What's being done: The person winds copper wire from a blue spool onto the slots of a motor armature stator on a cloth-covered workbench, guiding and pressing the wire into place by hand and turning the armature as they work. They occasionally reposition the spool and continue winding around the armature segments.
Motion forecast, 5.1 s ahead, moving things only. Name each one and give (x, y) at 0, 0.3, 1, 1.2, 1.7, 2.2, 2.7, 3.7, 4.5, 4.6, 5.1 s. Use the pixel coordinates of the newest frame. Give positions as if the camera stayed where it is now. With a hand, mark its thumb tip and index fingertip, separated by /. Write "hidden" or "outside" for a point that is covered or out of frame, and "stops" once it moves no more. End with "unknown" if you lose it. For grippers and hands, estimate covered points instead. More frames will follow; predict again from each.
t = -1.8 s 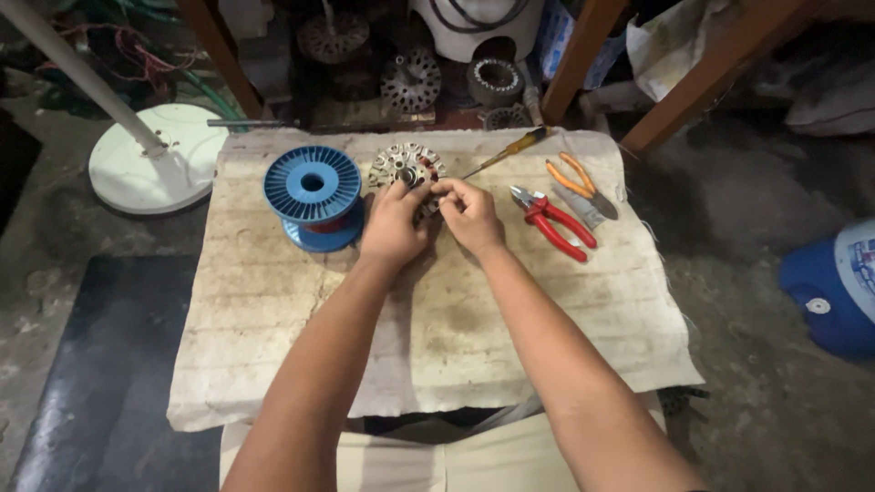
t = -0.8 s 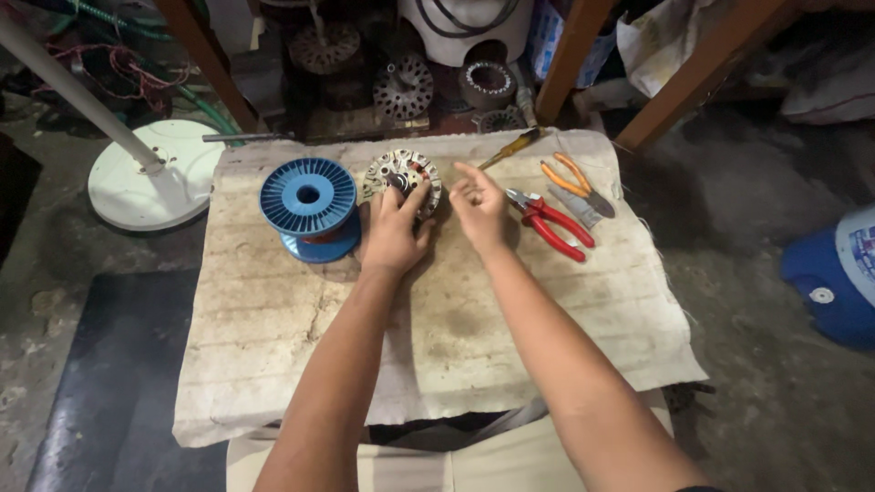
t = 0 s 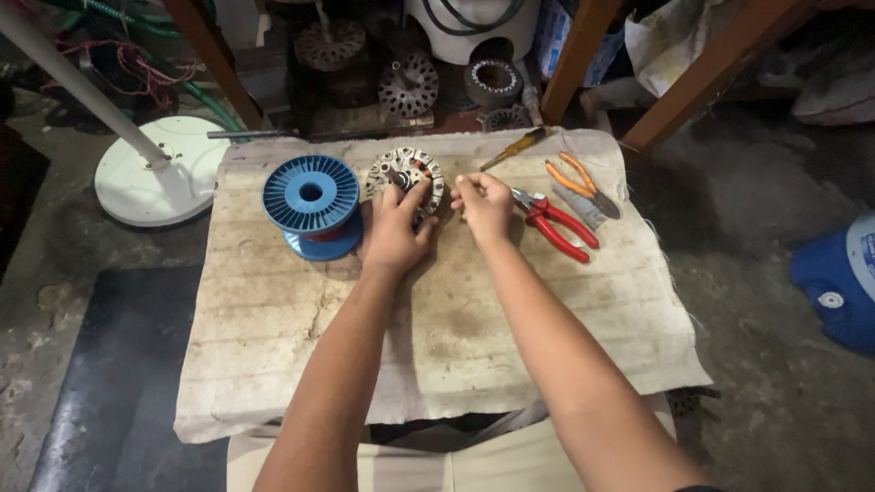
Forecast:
right hand: (459, 179)/(456, 175) (460, 191)/(456, 182) (452, 197)/(447, 196) (455, 199)/(450, 198) (440, 198)/(433, 192) (441, 200)/(443, 180) (451, 188)/(452, 188) (452, 185)/(453, 177) (454, 186)/(457, 174) (454, 184)/(457, 179) (442, 206)/(442, 200)

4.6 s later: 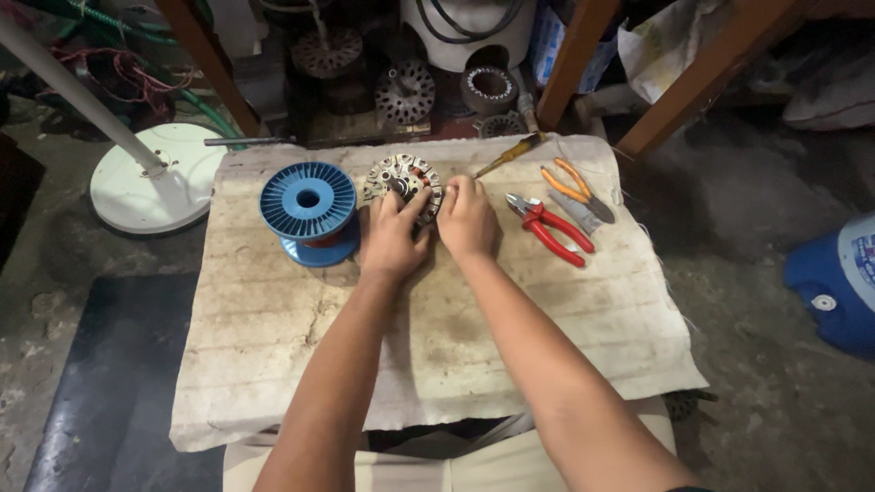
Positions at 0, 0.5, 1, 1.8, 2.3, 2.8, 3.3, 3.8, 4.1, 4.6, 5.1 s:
blue spool of copper wire: (310, 210) (310, 210) (310, 210) (310, 210) (310, 210) (310, 210) (310, 210) (316, 209) (290, 217) (273, 212) (272, 218)
left hand: (431, 232)/(430, 189) (432, 225)/(422, 184) (426, 223)/(410, 197) (417, 234)/(417, 216) (417, 234)/(417, 219) (418, 235)/(417, 219) (419, 234)/(419, 215) (327, 178)/(326, 153) (275, 189)/(257, 172) (241, 191)/(230, 175) (254, 183)/(223, 185)
right hand: (450, 189)/(454, 184) (439, 212)/(439, 205) (449, 202)/(445, 204) (432, 209)/(430, 200) (429, 210)/(433, 190) (430, 212)/(444, 174) stops

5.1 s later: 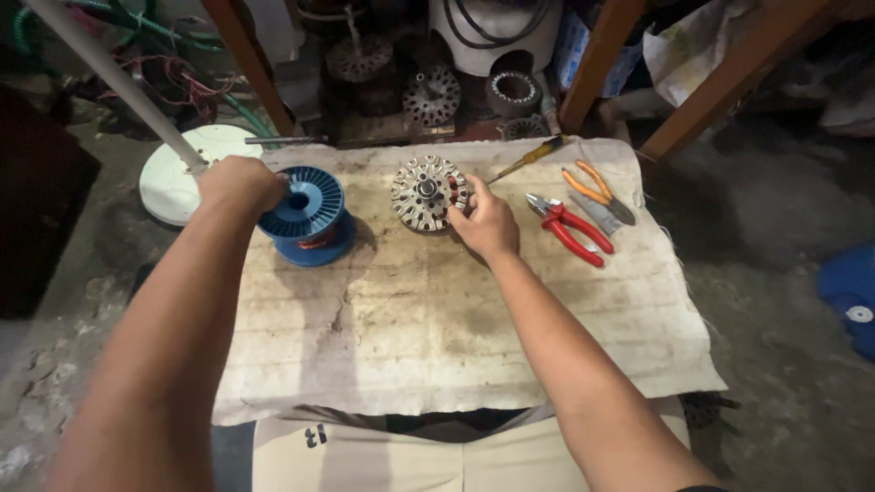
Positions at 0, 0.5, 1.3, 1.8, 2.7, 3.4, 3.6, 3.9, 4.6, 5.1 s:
blue spool of copper wire: (304, 213) (254, 216) (214, 377) (225, 371) (225, 371) hidden hidden hidden hidden hidden
left hand: (288, 180)/(259, 182) (215, 180)/(216, 211) (221, 387)/(219, 396) (290, 301)/(285, 269) (407, 225)/(390, 234) (213, 281)/(202, 298) (236, 218)/(231, 224) (508, 299)/(487, 305) (138, 356)/(125, 381) (187, 173)/(185, 252)
right hand: (450, 210)/(467, 176) (450, 210)/(467, 176) (455, 211)/(471, 175) (455, 211)/(470, 175) (438, 223)/(446, 204) (460, 203)/(462, 207) (469, 190)/(467, 205) (479, 182)/(478, 200) (505, 184)/(496, 171) (469, 198)/(473, 196)

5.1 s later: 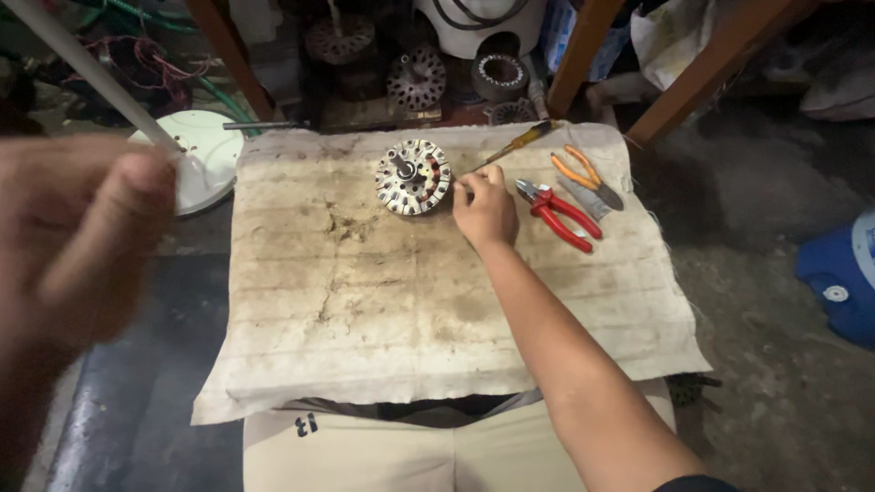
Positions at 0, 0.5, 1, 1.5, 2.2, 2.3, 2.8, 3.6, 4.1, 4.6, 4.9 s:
left hand: (157, 157)/(160, 241) (417, 211)/(400, 199) (438, 217)/(435, 193) (435, 220)/(433, 190) (434, 216)/(435, 183) (433, 215)/(430, 179) (436, 207)/(429, 174) (434, 215)/(426, 182) (437, 217)/(438, 186) (438, 214)/(434, 179) (436, 211)/(431, 175)
right hand: (457, 184)/(461, 182) (456, 193)/(454, 192) (475, 179)/(471, 176) (453, 184)/(459, 184) (457, 185)/(457, 178) (457, 187)/(457, 178) (451, 201)/(445, 191) (444, 200)/(435, 191) (448, 183)/(461, 179) (462, 183)/(467, 179) (461, 177)/(465, 173)

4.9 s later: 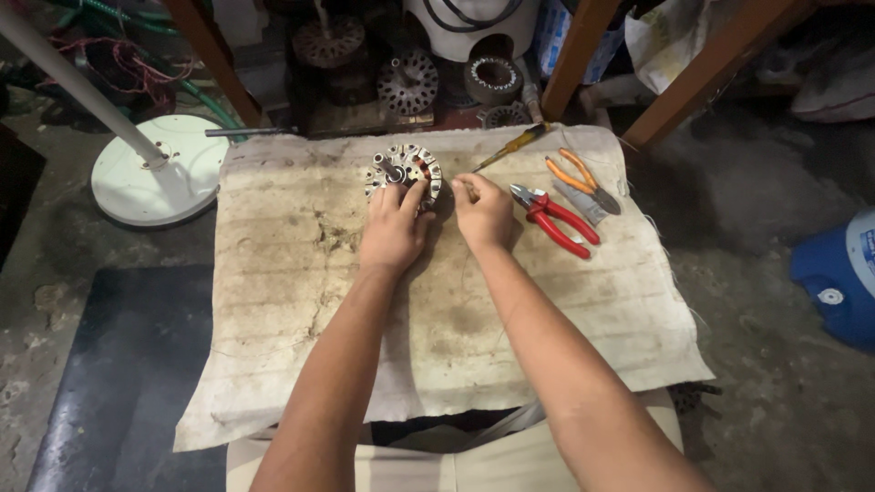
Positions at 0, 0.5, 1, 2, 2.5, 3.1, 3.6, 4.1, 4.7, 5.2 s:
left hand: (430, 217)/(424, 181) (427, 218)/(429, 186) (430, 214)/(416, 181) (422, 221)/(418, 190) (422, 222)/(426, 188) (423, 223)/(412, 185) (422, 216)/(406, 196) (418, 221)/(422, 187) (426, 224)/(428, 187) (425, 225)/(427, 181)
right hand: (455, 183)/(458, 179) (447, 193)/(452, 189) (446, 211)/(437, 203) (434, 197)/(428, 176) (447, 184)/(454, 186) (449, 203)/(444, 196) (445, 204)/(436, 199) (438, 197)/(434, 192) (450, 183)/(453, 183) (463, 191)/(453, 182)

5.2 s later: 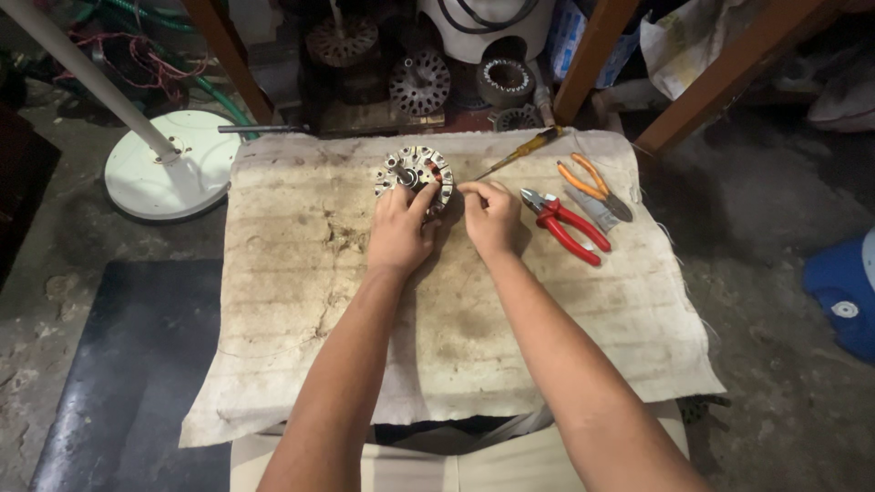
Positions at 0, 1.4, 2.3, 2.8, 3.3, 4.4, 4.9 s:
right hand: (472, 193)/(462, 183) (448, 196)/(442, 185) (462, 205)/(454, 196) (455, 211)/(446, 207) (447, 196)/(443, 173) (465, 189)/(464, 182) (461, 205)/(454, 193)

